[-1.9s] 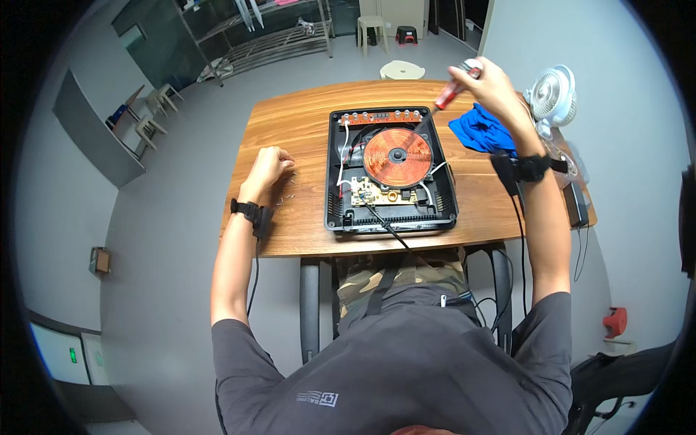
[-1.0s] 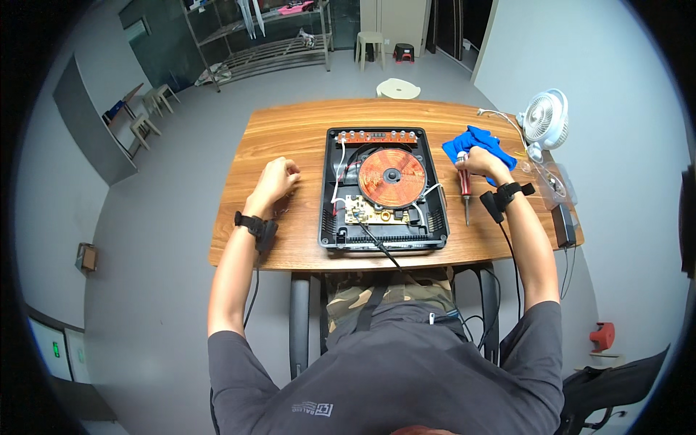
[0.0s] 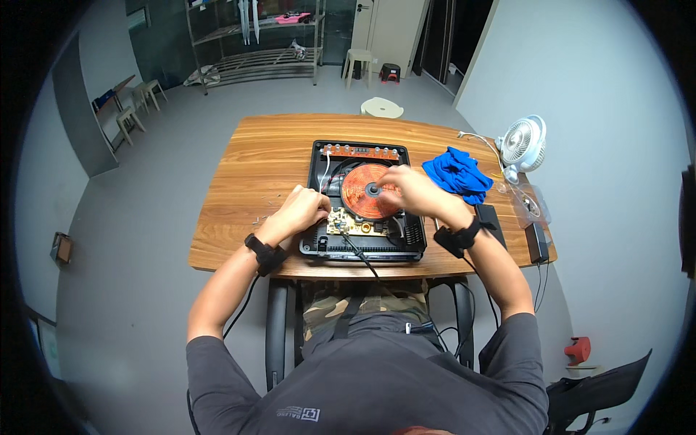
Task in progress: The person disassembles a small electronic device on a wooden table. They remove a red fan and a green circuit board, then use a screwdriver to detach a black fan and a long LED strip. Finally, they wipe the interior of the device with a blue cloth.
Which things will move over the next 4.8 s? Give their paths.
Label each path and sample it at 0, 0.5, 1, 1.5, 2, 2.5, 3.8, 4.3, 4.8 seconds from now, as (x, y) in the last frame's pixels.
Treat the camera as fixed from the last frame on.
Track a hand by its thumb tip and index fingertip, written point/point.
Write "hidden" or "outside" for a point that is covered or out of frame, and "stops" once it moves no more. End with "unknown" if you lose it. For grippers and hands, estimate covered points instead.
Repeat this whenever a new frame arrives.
left hand: (326, 214)/(325, 210) (327, 214)/(326, 211) (328, 211)/(329, 207) (324, 208)/(326, 207) (322, 209)/(322, 205) (323, 219)/(321, 215) (319, 222)/(316, 217) (337, 231)/(328, 223) (338, 224)/(335, 219)
right hand: (383, 197)/(383, 188) (345, 230)/(342, 222) (346, 227)/(349, 222) (345, 225)/(348, 220) (345, 225)/(347, 221) (346, 224)/(351, 222) (344, 224)/(344, 220) (389, 180)/(395, 164) (384, 185)/(393, 182)

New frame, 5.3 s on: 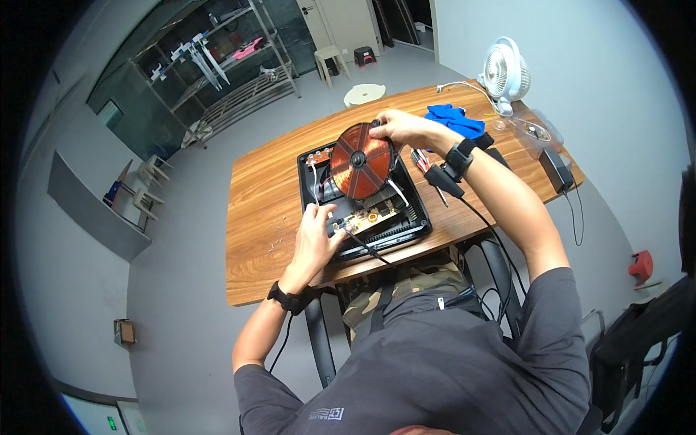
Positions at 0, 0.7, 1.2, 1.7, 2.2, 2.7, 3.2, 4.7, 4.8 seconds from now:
round copper induction coil: (361, 160) (362, 152) (358, 157) (361, 158) (352, 159) (359, 153) (364, 147) (316, 159) (313, 162)
green and cream circuit board with heatsink: (365, 219) (367, 215) (353, 209) (350, 209) (349, 213) (364, 212) (367, 203) (325, 210) (322, 209)
black power cord: (372, 251) (372, 251) (361, 257) (361, 257) (370, 252) (388, 249) (392, 244) (382, 239) (382, 239)
left hand: (343, 227)/(334, 209) (356, 227)/(350, 214) (333, 228)/(329, 195) (332, 221)/(328, 189) (337, 230)/(333, 195) (340, 218)/(341, 200) (352, 204)/(352, 187) (326, 176)/(321, 189) (323, 176)/(319, 190)
right hand: (367, 131)/(374, 137) (373, 124)/(379, 131) (377, 129)/(377, 135) (384, 128)/(380, 134) (371, 134)/(358, 113) (384, 128)/(365, 109) (392, 128)/(378, 107) (356, 204)/(327, 168) (361, 210)/(327, 172)

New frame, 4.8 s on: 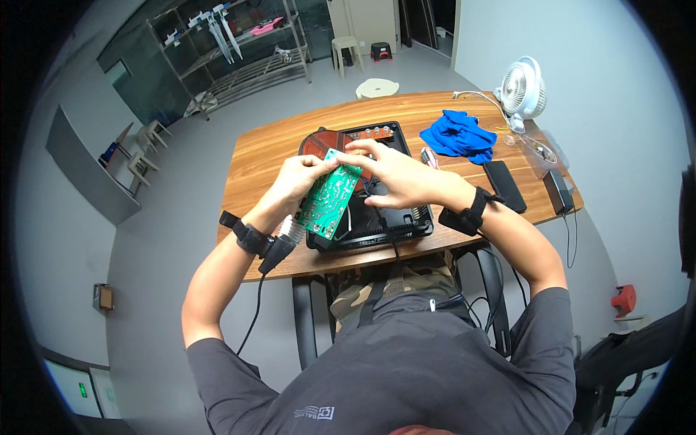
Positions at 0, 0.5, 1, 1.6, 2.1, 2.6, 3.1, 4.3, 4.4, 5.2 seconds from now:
round copper induction coil: (326, 146) (319, 158) (315, 160) (342, 143) (333, 147) (326, 152) (330, 177) (342, 149) (342, 145) (333, 138)
green and cream circuit board with heatsink: (328, 195) (333, 199) (343, 174) (403, 115) (385, 125) (370, 132) hidden (346, 179) (341, 183) (342, 194)
black power cord: (387, 233) (388, 237) (392, 241) (397, 233) (393, 226) (391, 219) (394, 223) (399, 219) (398, 217) (401, 233)
left hand: (334, 161)/(328, 174) (331, 162)/(336, 175) (305, 140)/(324, 150) (303, 146)/(311, 146) (299, 139)/(311, 140) (296, 147)/(291, 120) (321, 173)/(332, 158) (323, 181)/(324, 161) (323, 181)/(324, 163) (332, 163)/(335, 168)
right hand: (369, 201)/(341, 157) (358, 190)/(334, 161) (362, 172)/(352, 147) (372, 143)/(362, 143) (364, 146)/(352, 150) (360, 153)/(352, 150) (358, 162)/(348, 170) (395, 145)/(389, 155) (399, 145)/(394, 151) (357, 191)/(342, 152)

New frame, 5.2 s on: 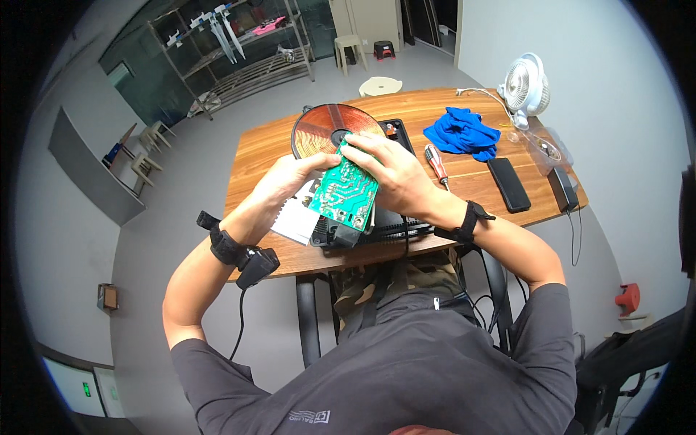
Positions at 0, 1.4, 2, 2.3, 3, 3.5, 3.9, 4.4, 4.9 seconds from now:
round copper induction coil: (337, 135) (327, 179) (324, 168) (329, 159) (366, 114) (396, 99) (381, 103) (340, 131) (312, 147)
green and cream circuit board with heatsink: (347, 190) (344, 121) (330, 126) (331, 117) (361, 141) (354, 138) (345, 149) (308, 171) (284, 189)
black power cord: (406, 229) (396, 231) (391, 224) (390, 223) (398, 206) (399, 205) (401, 208) (385, 214) (361, 223)
left hand: (336, 160)/(340, 165) (320, 141)/(322, 145) (304, 137)/(306, 143) (304, 130)/(309, 137) (303, 92)/(329, 118) (342, 106)/(328, 75) (351, 140)/(351, 115) (310, 153)/(311, 137) (282, 172)/(284, 145)
right hand: (362, 188)/(347, 149) (360, 133)/(341, 154) (378, 144)/(358, 148) (363, 195)/(370, 125) (368, 146)/(369, 131) (381, 134)/(370, 134) (374, 143)/(362, 146) (358, 191)/(344, 182) (338, 210)/(327, 204)

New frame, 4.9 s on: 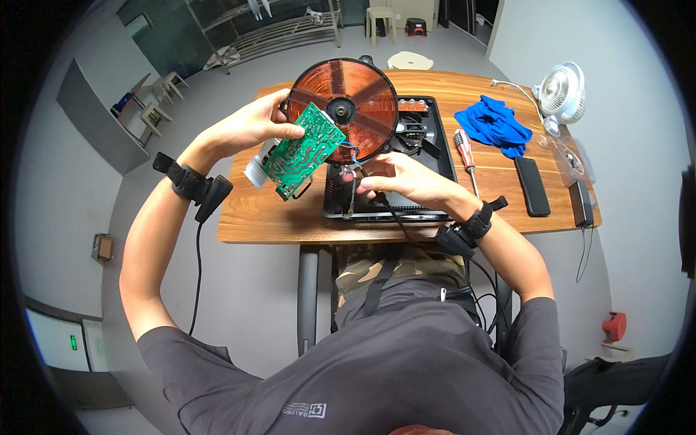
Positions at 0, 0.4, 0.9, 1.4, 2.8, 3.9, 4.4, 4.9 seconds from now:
round copper induction coil: (341, 110) (292, 130) (272, 157) (281, 160) (299, 169) (298, 174) stops
green and cream circuit board with heatsink: (302, 151) (255, 165) (242, 181) (250, 180) (263, 182) (263, 176) (266, 185) (272, 189)
black power cord: (383, 200) (320, 218) (279, 226) (274, 215) (287, 211) (287, 216) (284, 217) (274, 220)
left hand: (304, 133)/(308, 104) (259, 150)/(268, 120) (247, 171)/(256, 154) (255, 169)/(263, 156) (271, 173)/(280, 158) (257, 198)/(265, 162) (258, 208)/(268, 170) (261, 209)/(274, 171)
right hand: (361, 183)/(348, 174) (313, 202)/(321, 201) (270, 219)/(279, 208) (269, 207)/(273, 210) (278, 202)/(278, 205) (281, 219)/(284, 207) (288, 227)/(288, 212) (312, 149)/(317, 145)

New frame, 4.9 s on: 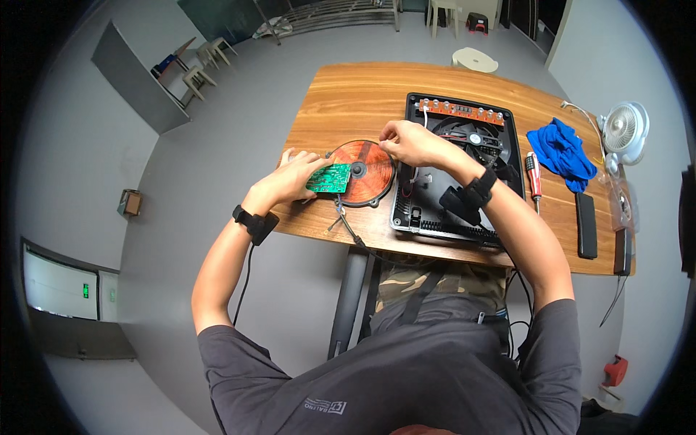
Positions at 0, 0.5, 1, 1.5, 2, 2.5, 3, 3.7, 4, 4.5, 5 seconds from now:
round copper induction coil: (359, 172) (358, 172) (359, 171) (361, 167) (362, 156) (364, 153) (366, 150) (367, 149) (369, 155) stops
green and cream circuit board with heatsink: (327, 178) (325, 179) (311, 185) (296, 212) (296, 219) (297, 227) (301, 223) (299, 222) (302, 230) (302, 230) hidden
left hand: (312, 198)/(332, 160) (310, 199)/(329, 160) (301, 201)/(311, 163) (284, 211)/(289, 193) (283, 223)/(286, 216) (289, 231)/(291, 226) (287, 233)/(297, 220) (275, 203)/(288, 196) (307, 177)/(318, 168) (393, 149)/(400, 137) (422, 144)/(427, 129)
right hand: (380, 145)/(385, 140) (374, 162)/(379, 160) (377, 169)/(386, 166) (377, 168)/(387, 166) (383, 164)/(384, 161) (380, 164)/(386, 158) (379, 162)/(386, 159) (398, 154)/(395, 147) (446, 163)/(438, 147) (483, 195)/(472, 167) (480, 201)/(470, 169)

